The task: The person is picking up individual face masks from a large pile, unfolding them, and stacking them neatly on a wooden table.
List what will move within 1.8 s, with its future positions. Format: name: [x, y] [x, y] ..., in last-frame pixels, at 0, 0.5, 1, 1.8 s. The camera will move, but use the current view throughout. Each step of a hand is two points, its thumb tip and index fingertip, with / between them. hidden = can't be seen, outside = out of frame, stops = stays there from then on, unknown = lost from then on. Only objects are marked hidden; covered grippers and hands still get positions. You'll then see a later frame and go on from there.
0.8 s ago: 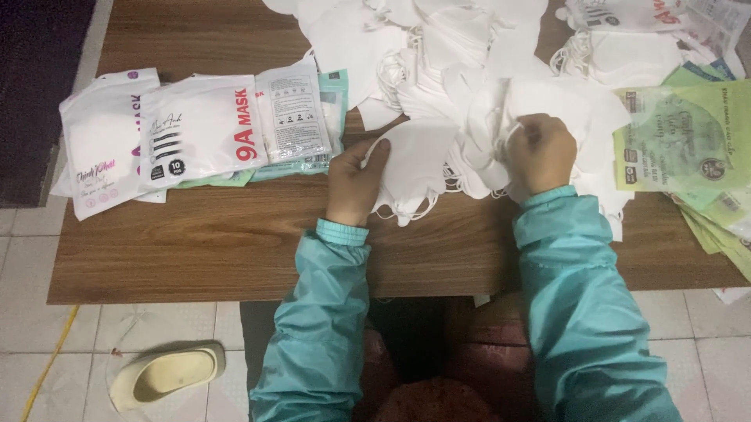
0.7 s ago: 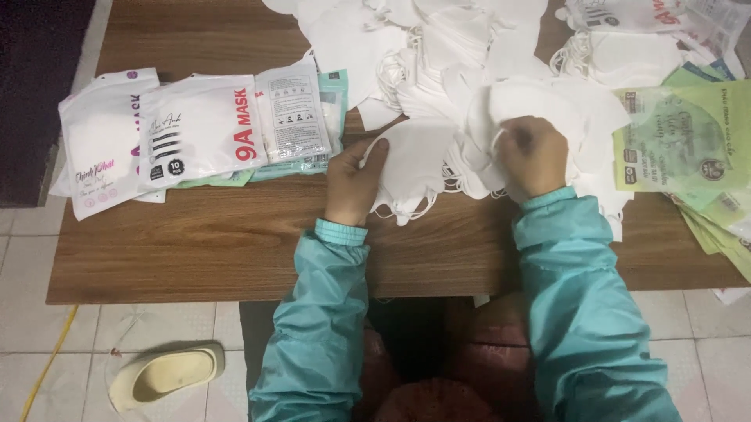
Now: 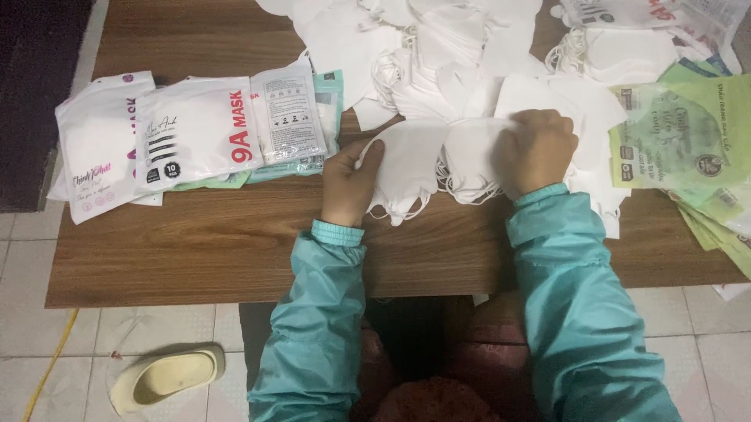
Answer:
white face mask: [481, 155] [470, 143] [427, 161] [403, 161]
right hand: [510, 134]/[516, 119] [512, 108]/[518, 105] [465, 126]/[469, 121] [473, 160]/[481, 138]

